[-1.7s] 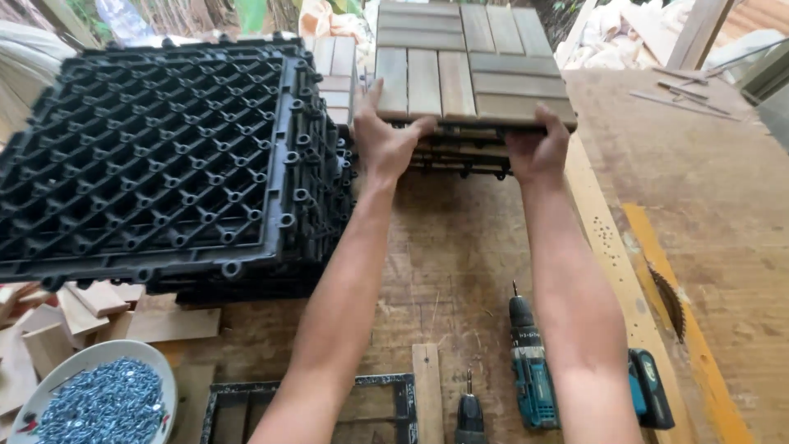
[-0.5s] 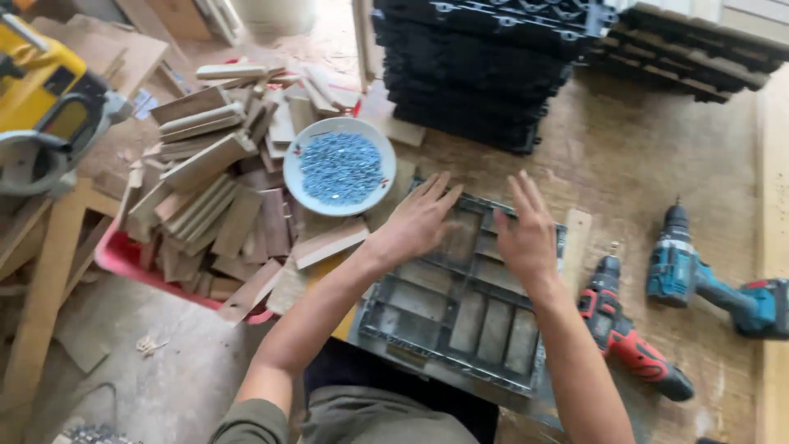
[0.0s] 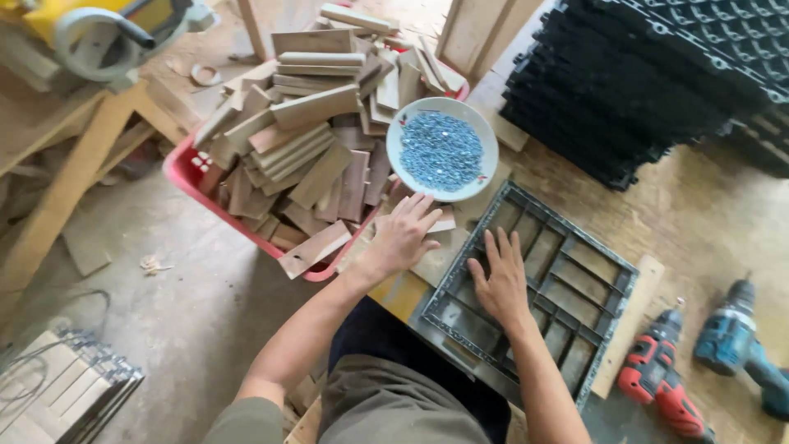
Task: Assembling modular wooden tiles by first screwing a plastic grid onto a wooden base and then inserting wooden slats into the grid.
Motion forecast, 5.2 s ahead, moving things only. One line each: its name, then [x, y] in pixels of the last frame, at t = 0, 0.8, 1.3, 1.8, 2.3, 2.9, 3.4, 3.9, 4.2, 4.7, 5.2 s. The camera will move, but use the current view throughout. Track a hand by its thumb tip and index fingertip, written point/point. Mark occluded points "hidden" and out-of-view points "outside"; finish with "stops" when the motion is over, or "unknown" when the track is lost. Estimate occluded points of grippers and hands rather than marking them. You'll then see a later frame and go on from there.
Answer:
two-tone pale wooden slat: [432, 222] [432, 222] [432, 222] [432, 222] [488, 253] [536, 289] [527, 286] [561, 274] [565, 256] [550, 255] [548, 253]
left hand: [437, 247]/[441, 211] [496, 310]/[495, 242] [496, 310]/[498, 244] [499, 265]/[486, 232] [464, 223]/[484, 252] [524, 277]/[536, 296] [533, 279]/[538, 287] [507, 316]/[509, 306] [502, 287]/[505, 263] [500, 282]/[505, 254] [502, 281]/[507, 252]
right hand: [470, 260]/[488, 232] [537, 306]/[562, 282] [537, 307]/[564, 281] [543, 307]/[568, 282] [530, 297]/[551, 268] [547, 278]/[549, 250] [533, 275]/[528, 251] [580, 266]/[588, 232] [557, 239]/[580, 223] [544, 231]/[570, 216] [531, 239]/[559, 220]

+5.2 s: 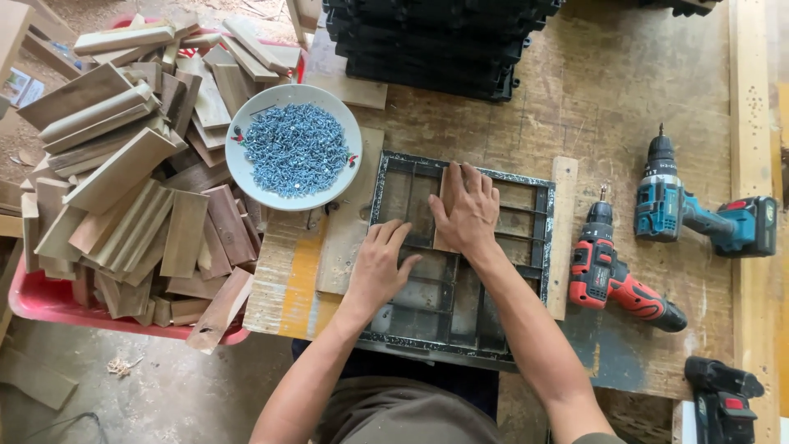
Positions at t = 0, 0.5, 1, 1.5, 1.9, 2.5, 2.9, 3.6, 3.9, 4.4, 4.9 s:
olive-tan wooden slat: [185, 233] [185, 233] [185, 233] [185, 233] [183, 228] [395, 209] [420, 206] [416, 204] [417, 204] [417, 205] [426, 203]
left hand: [418, 257]/[409, 226] [442, 262]/[409, 228] [432, 256]/[407, 228] [227, 235]/[199, 227] [195, 246]/[178, 242] [392, 252]/[382, 246] [391, 259]/[379, 211] [411, 250]/[403, 211] [412, 252]/[407, 212] [411, 252]/[406, 208] [411, 253]/[410, 205]
right hand: [431, 198]/[451, 165] [476, 89]/[483, 62] [410, 169]/[424, 134] [319, 223]/[309, 193] [220, 242]/[213, 221] [402, 193]/[409, 148] [403, 188]/[420, 159] [402, 195]/[428, 160] [394, 197]/[430, 161] [395, 197]/[427, 161] [427, 207]/[434, 157]

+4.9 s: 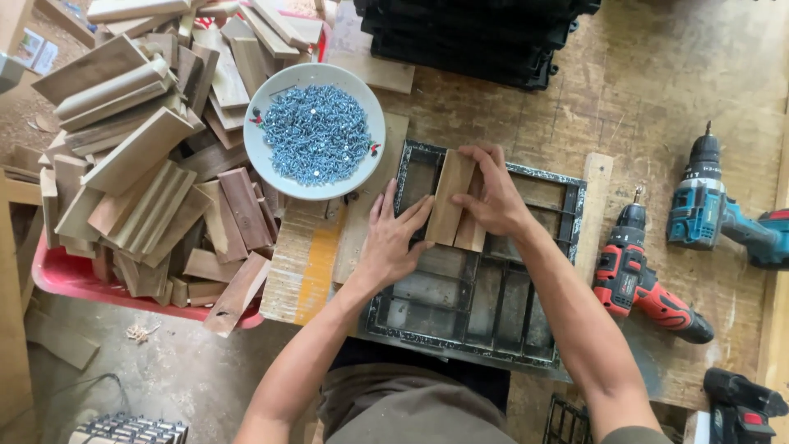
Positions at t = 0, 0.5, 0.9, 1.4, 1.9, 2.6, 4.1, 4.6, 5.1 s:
olive-tan wooden slat: [450, 197] [419, 190] stops
light brown wooden slat: [137, 150] [137, 150] [137, 150] [137, 150] [137, 150] [137, 150] [254, 172] [481, 204] [482, 199]
reddish-brown wooden slat: [117, 207] [117, 207] [117, 207] [117, 207] [117, 207] [117, 207] [142, 182] [191, 230] [388, 232]
left hand: [431, 248]/[433, 198] [423, 251]/[402, 187] [421, 244]/[402, 195] [420, 247]/[398, 195] [425, 242]/[406, 199] [433, 241]/[421, 200] [163, 205]/[125, 194] [200, 251]/[193, 251] [399, 247]/[391, 234]
right hand: [451, 201]/[461, 149] [428, 166]/[432, 140] [427, 163]/[430, 137] [422, 162]/[424, 140] [416, 186]/[424, 147] [441, 82]/[443, 49] [265, 167]/[274, 161] [511, 171]/[438, 159] [502, 162]/[475, 139]

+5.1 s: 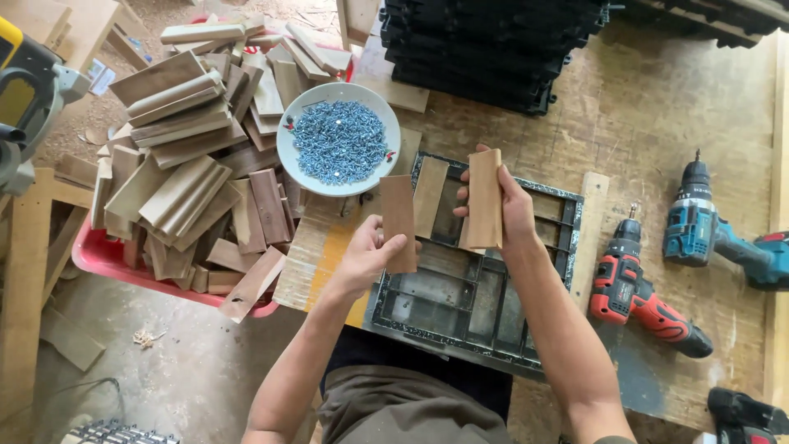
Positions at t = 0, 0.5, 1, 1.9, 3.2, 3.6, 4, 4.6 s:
light brown wooden slat: [485, 199] [466, 203] [448, 205] [454, 203] [501, 177] [541, 216] [534, 228] [530, 225]
reddish-brown wooden slat: [398, 223] [404, 220] [401, 221] [408, 221] [407, 222] [411, 223] [415, 222] [487, 191]
left hand: [407, 237]/[400, 227] [409, 235]/[406, 220] [407, 237]/[401, 220] [411, 234]/[408, 217] [412, 236]/[404, 217] [411, 238]/[406, 217] [412, 237]/[406, 217] [476, 194]/[477, 186]
right hand: [504, 167]/[480, 148] [461, 177]/[471, 158] [446, 175]/[466, 168] [480, 124]/[478, 118] [537, 140]/[540, 133] [580, 200]/[578, 189] [525, 241]/[528, 217] [517, 236]/[520, 205]

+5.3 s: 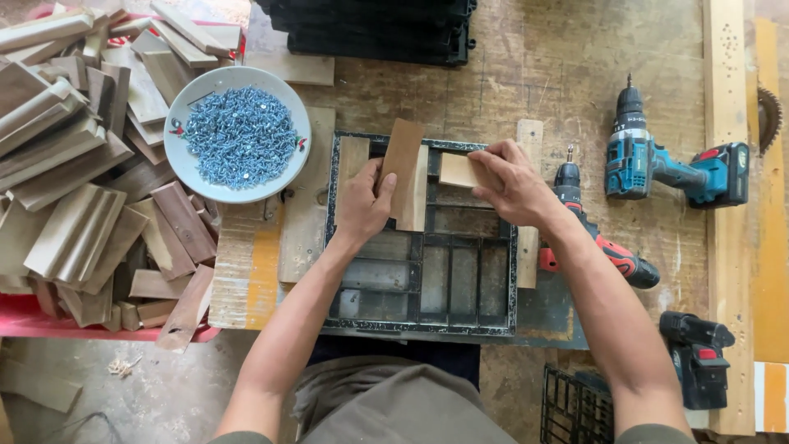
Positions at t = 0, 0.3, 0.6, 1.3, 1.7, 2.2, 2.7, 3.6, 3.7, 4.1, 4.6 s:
light brown wooden slat: [478, 173] [469, 162] stops
reddish-brown wooden slat: [398, 166] [400, 165] [400, 163] [399, 169] [401, 166] [401, 162] [451, 204] [470, 192] stops
left hand: [388, 173]/[393, 165] [390, 175]/[393, 166] [391, 173]/[393, 164] [390, 178]/[392, 165] [393, 175]/[392, 162] [394, 175]/[394, 163] [427, 218]/[421, 184] [441, 218]/[428, 161] [438, 203]/[425, 168] stops
right hand: [473, 192]/[472, 157] [461, 179]/[457, 147] [459, 181]/[454, 146] [481, 104]/[493, 64] [478, 174]/[477, 150] [446, 177]/[446, 150] [484, 189]/[487, 172] [487, 208]/[500, 192] [482, 210]/[504, 191] [493, 209]/[511, 186] [495, 196]/[513, 176]

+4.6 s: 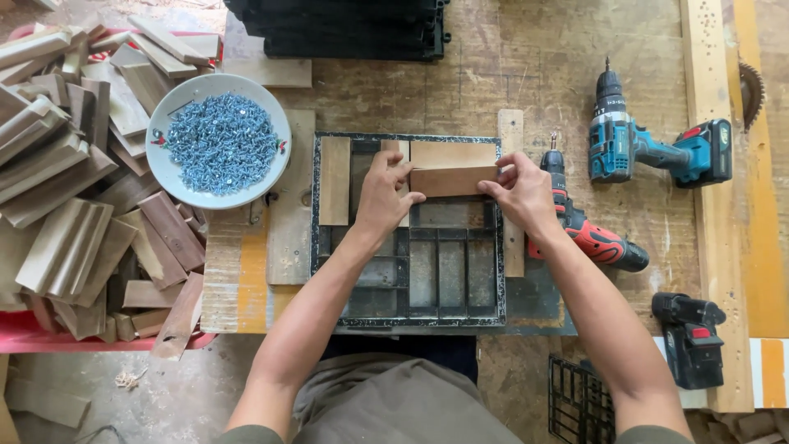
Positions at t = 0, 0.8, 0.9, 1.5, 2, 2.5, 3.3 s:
bunch of wooden slats: [65, 249] [65, 249] [65, 249] [65, 249] [65, 249] [79, 231] [146, 228]
left hand: [424, 198]/[412, 163] [423, 203]/[415, 164] [429, 212]/[415, 162] [417, 219]/[380, 149] [248, 209]/[198, 185] [123, 246]/[54, 235] [156, 223]/[172, 208]
right hand: [480, 187]/[497, 166] [467, 215]/[481, 175] [462, 214]/[484, 177] [433, 144]/[453, 97] [380, 181]/[402, 126] [135, 230]/[137, 205] [160, 252]/[162, 190]

